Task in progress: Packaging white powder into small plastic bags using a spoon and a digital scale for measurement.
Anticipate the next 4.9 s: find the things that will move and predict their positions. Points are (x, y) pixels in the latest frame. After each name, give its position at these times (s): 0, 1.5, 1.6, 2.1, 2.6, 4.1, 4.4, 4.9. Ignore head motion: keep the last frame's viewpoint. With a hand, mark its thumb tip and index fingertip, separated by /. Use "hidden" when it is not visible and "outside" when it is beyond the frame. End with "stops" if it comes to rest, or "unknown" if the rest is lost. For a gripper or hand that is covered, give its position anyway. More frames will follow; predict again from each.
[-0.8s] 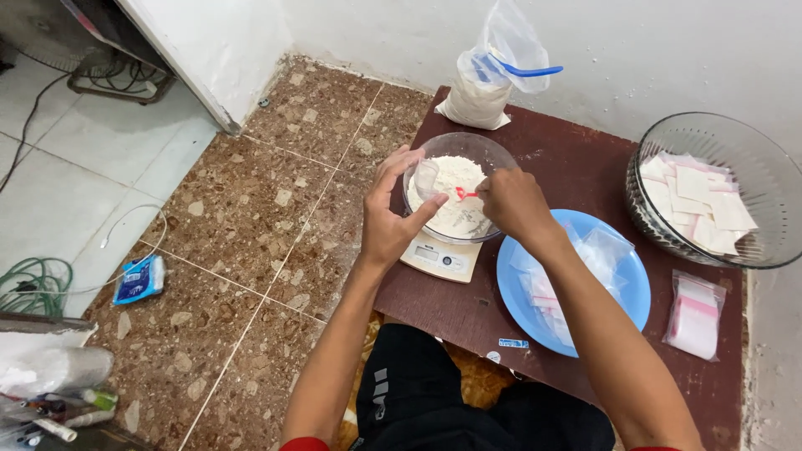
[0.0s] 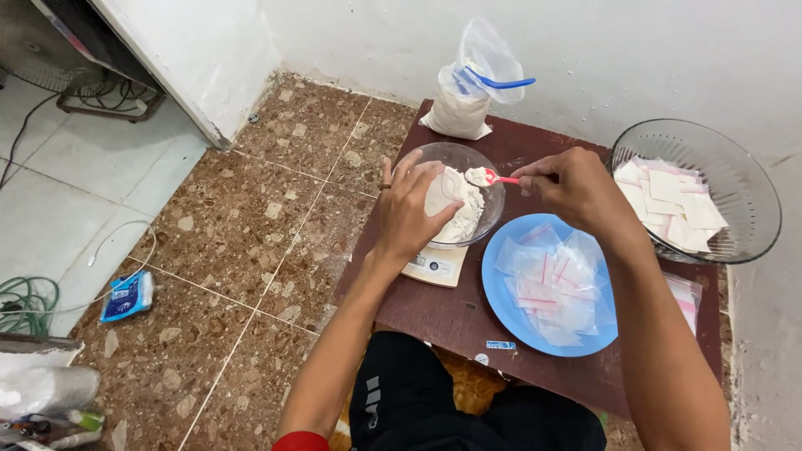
small red plastic spoon: (496, 178) (456, 197) (466, 192) (479, 182) (461, 169) (463, 196) stops
small clear zip bag: (444, 190) (402, 178) (406, 179) (432, 190) (424, 186) (544, 238) (552, 236) (616, 190)
left hand: (463, 204)/(444, 168) (421, 188)/(398, 162) (429, 189)/(407, 157) (454, 201)/(435, 170) (444, 197)/(423, 169) (536, 223)/(537, 214) (544, 212)/(544, 211) (620, 175)/(617, 175)
right hand: (527, 184)/(520, 174) (469, 196)/(467, 190) (483, 193)/(480, 186) (503, 185)/(498, 175) (486, 168)/(486, 182) (571, 219)/(568, 218) (587, 226)/(598, 196) (631, 181)/(628, 175)

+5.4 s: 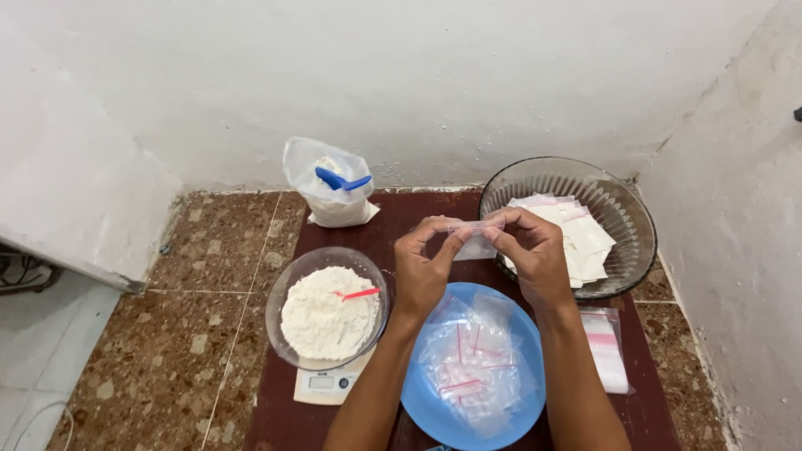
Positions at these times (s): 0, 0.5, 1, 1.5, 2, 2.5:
small clear zip bag: (474, 242) (475, 234) (462, 210) (460, 194) (446, 193) (442, 191)
left hand: (472, 231)/(471, 231) (475, 222)/(474, 225) (460, 202)/(465, 206) (482, 228)/(473, 209) (471, 223)/(464, 218) (461, 219)/(462, 214)
right hand: (486, 230)/(486, 229) (496, 226)/(495, 225) (474, 228)/(473, 220) (477, 228)/(470, 232) (472, 225)/(465, 227) (464, 237)/(458, 234)

